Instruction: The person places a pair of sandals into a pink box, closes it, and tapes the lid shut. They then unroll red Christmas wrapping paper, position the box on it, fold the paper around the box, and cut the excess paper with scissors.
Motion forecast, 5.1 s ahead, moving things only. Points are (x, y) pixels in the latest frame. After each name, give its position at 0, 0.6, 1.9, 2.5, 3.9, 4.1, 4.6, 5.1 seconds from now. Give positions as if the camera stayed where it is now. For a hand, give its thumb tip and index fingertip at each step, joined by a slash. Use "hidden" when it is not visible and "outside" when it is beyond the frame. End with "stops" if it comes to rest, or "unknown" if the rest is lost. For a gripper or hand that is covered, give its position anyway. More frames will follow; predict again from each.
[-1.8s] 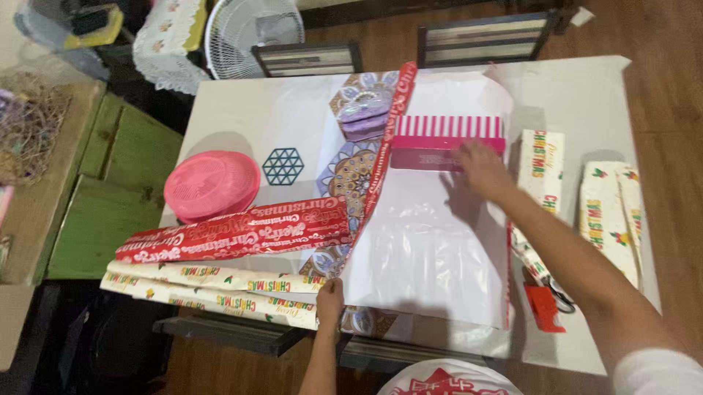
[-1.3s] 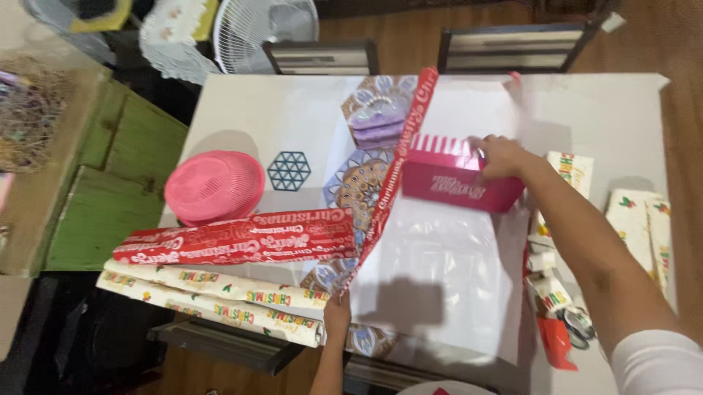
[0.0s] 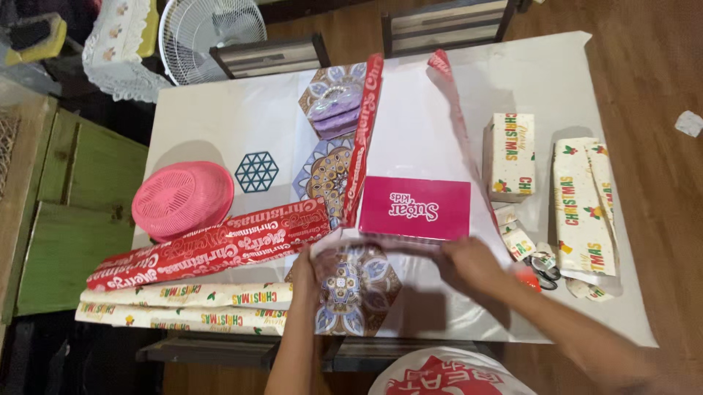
pink Sugar Kids shoe box: (415, 208) (407, 179) (410, 226) hidden hidden hidden hidden hidden
red Christmas wrapping paper sheet with white back: (415, 165) (416, 170) (415, 213) (417, 218) (421, 226) (414, 245) (417, 237) (427, 241)
left hand: (308, 244)/(319, 241) (384, 198)/(379, 184) (352, 289)/(341, 275) (333, 251)/(332, 249) (406, 225)/(403, 215) (398, 238)/(393, 230) (328, 230)/(331, 228) (355, 226)/(360, 221)
right hand: (440, 259)/(450, 264) (437, 186)/(436, 185) (440, 239)/(444, 236) (432, 218)/(436, 217) (449, 228)/(450, 227) (456, 242)/(456, 240) (491, 243)/(491, 237) (502, 236)/(501, 239)

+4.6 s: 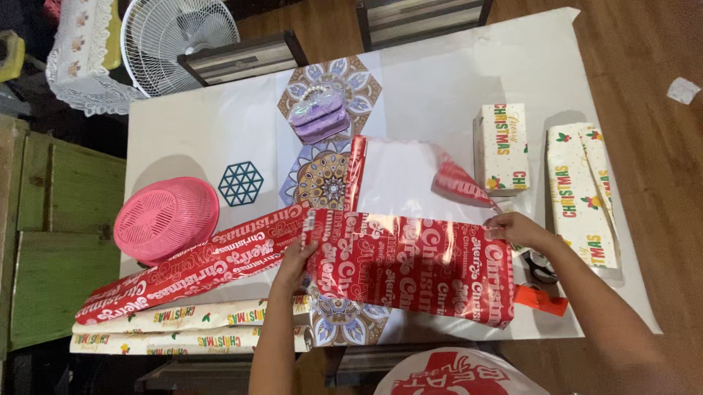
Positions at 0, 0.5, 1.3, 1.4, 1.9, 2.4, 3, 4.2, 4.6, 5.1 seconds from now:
red Christmas wrapping paper sheet with white back: (409, 239) (420, 241) (407, 233) (408, 228) (409, 249) (404, 240) (401, 210) (394, 212) (390, 220) (395, 219)
black-handled scissors: (538, 267) (538, 267) (531, 262) (530, 261) stops
left hand: (316, 243)/(319, 239) (345, 234)/(349, 227) (325, 281)/(305, 266) (328, 294)/(311, 283) (321, 333)/(322, 309) (326, 342)/(329, 334) (402, 240)/(380, 199) (378, 208)/(368, 203) (380, 216)/(372, 213) (393, 197)/(380, 184)
right hand: (485, 237)/(485, 229) (496, 228)/(495, 231) (482, 220)/(492, 215) (483, 244)/(494, 244) (540, 259)/(531, 248) (539, 298)/(527, 277) (486, 195)/(494, 192) (412, 196)/(412, 195) (398, 216)/(405, 212) (401, 213)/(405, 198)

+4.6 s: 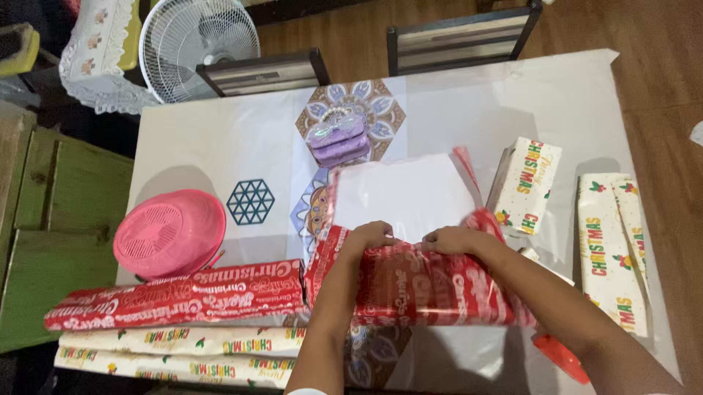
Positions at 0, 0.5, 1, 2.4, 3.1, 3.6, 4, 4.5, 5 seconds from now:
red Christmas wrapping paper sheet with white back: (409, 247) (416, 251) (413, 256) (419, 268) (414, 247) (406, 237) (407, 239) (403, 257) (401, 257)
left hand: (397, 241)/(389, 235) (418, 229)/(405, 213) (421, 334)/(418, 278) (414, 283)/(406, 280) (405, 249)/(399, 250) (404, 235)/(390, 242) (317, 218)/(301, 216) (401, 270)/(395, 267) (401, 270)/(397, 263)
right hand: (419, 246)/(425, 241) (422, 243)/(427, 226) (416, 243)/(418, 226) (497, 196)/(496, 167) (429, 333)/(413, 285) (433, 275)/(416, 251) (429, 273)/(415, 248) (426, 266)/(417, 276) (478, 283)/(471, 276)

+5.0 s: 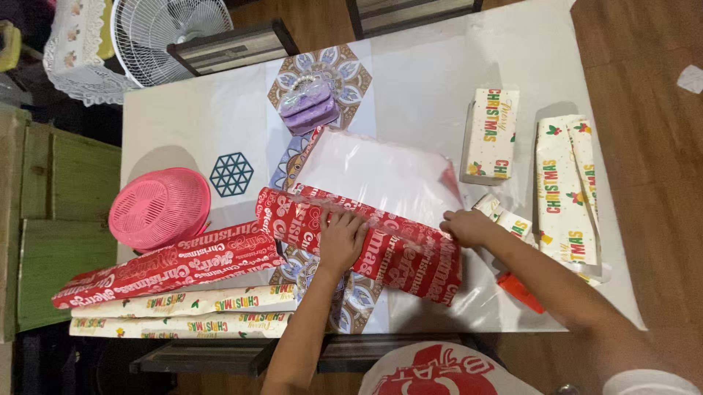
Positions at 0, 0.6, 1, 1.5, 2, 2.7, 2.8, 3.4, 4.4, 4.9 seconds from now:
red Christmas wrapping paper sheet with white back: (371, 217) (376, 229) (370, 233) (367, 234) (385, 228) (394, 220) (389, 222) (394, 224) (398, 217) (392, 232)
left hand: (366, 225)/(364, 221) (367, 236)/(363, 233) (363, 236)/(354, 228) (371, 247)/(316, 251) (377, 242)/(333, 222) (351, 227)/(319, 205) (330, 235)/(302, 210) (324, 237)/(304, 213) (404, 293)/(412, 267) (374, 299)/(381, 293)
right hand: (450, 236)/(444, 231) (447, 290)/(445, 289) (408, 262)/(387, 243) (369, 214)/(354, 206) (455, 208)/(450, 202) (481, 229)/(487, 217) (485, 226)/(494, 215) (501, 229)/(512, 219) (484, 193)/(479, 182) (394, 156)/(398, 148)

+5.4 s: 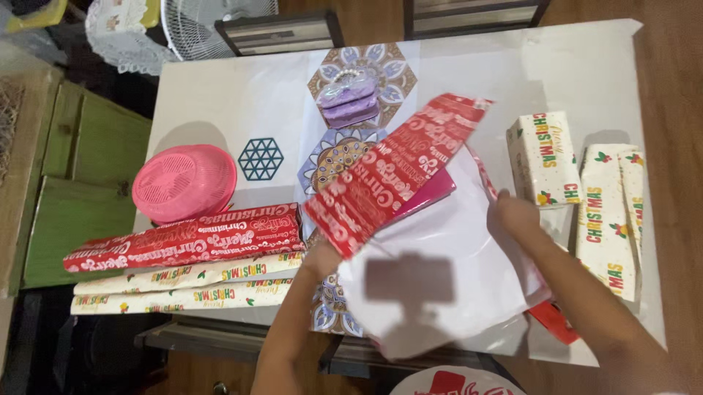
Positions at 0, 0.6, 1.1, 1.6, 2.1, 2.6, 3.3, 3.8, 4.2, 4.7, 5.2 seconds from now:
pink Sugar Kids shoe box: (426, 193) (410, 169) stops
red Christmas wrapping paper sheet with white back: (423, 230) (422, 237) (423, 231) (425, 205) (420, 201) (420, 195) (418, 193) (405, 161) (407, 156) (412, 161) (414, 161)
left hand: (349, 250)/(357, 236) (315, 280)/(339, 263) (323, 273)/(338, 261) (329, 254)/(327, 252) (334, 243)/(326, 240) (421, 268)/(426, 245) (367, 259)/(361, 237) (361, 258)/(358, 237) (366, 254)/(355, 229) (432, 268)/(428, 263) (355, 264)/(333, 248)
right hand: (499, 208)/(504, 202) (530, 296)/(500, 264) (535, 278)/(507, 258) (522, 266)/(518, 242) (509, 232)/(517, 226) (509, 226)/(519, 225) (436, 250)/(448, 237) (429, 254)/(444, 229) (490, 249)/(515, 229) (494, 250)/(518, 231) (481, 251)/(515, 233)

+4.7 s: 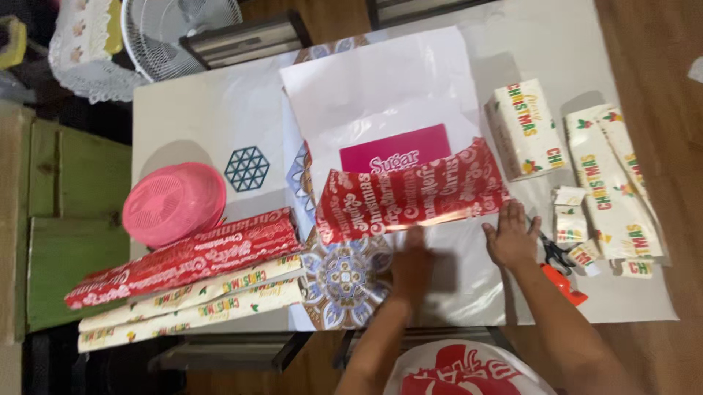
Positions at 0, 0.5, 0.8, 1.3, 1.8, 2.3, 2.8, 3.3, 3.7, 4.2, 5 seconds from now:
red Christmas wrapping paper sheet with white back: (395, 148) (398, 148) (396, 145) (392, 142) (387, 140) (390, 138) (407, 182) (405, 175) (406, 141) (406, 180) (401, 182)
black-handled scissors: (555, 252) (555, 252) (555, 252) (555, 252) (542, 246) (545, 247) (593, 235) (566, 192) (571, 192) (582, 206) (562, 186)
left hand: (430, 250)/(425, 246) (353, 258)/(330, 245) (357, 259)/(339, 243) (357, 254)/(338, 238) (371, 251)/(344, 236) (424, 181)/(417, 153) (456, 304)/(461, 299) (452, 280)/(449, 277) (432, 194)/(441, 187) (459, 319)/(468, 311) (447, 315)/(455, 307)
right hand: (486, 225)/(507, 202) (474, 227)/(505, 204) (368, 268)/(376, 238) (483, 228)/(502, 206) (549, 267)/(553, 259) (551, 262)/(552, 250) (601, 239)/(578, 232) (600, 200)/(568, 176) (580, 202)/(561, 183) (579, 202)/(565, 210) (560, 185)/(549, 196)

